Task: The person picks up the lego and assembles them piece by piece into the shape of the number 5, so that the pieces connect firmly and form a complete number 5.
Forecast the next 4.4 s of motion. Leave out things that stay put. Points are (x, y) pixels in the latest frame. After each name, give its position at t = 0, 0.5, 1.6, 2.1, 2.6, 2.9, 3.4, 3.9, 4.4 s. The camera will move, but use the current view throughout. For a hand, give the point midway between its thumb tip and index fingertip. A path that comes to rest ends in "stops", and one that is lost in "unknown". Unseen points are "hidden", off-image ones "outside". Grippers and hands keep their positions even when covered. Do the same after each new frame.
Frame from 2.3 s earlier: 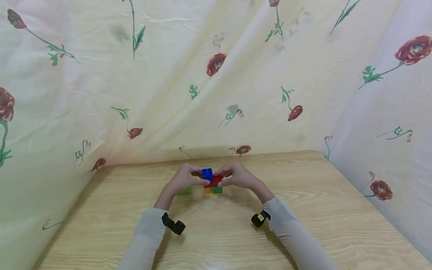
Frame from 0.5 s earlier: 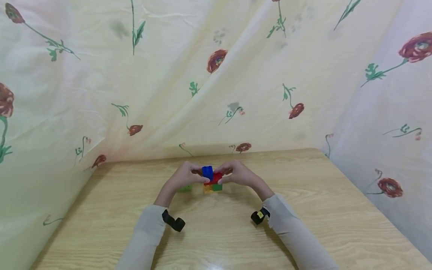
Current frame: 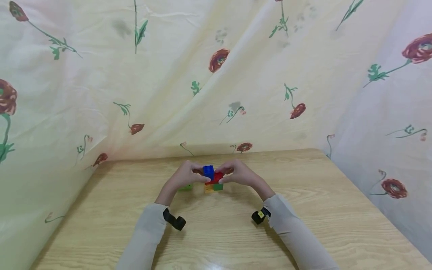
left hand: (218, 177) (218, 177) (217, 178) (217, 178) (217, 177) (218, 177) (216, 177) (195, 177) (183, 186)

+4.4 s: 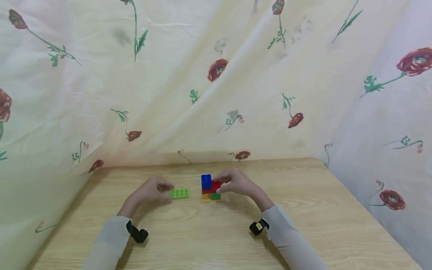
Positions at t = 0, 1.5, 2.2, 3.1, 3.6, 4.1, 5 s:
lime green lego plate: (180, 194) (194, 166) (212, 172) (213, 173) stops
left hand: (180, 194) (196, 172) (214, 174) stops

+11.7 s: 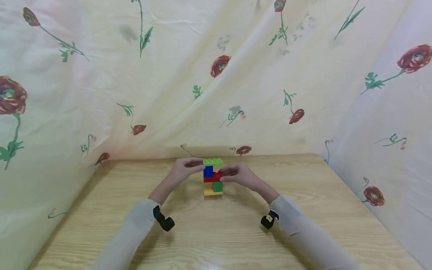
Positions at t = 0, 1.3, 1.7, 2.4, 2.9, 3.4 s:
lime green lego plate: (213, 161) (212, 167) (211, 168) (211, 171) stops
left hand: (212, 165) (210, 170) (211, 171) (210, 174) stops
right hand: (226, 175) (226, 181) stops

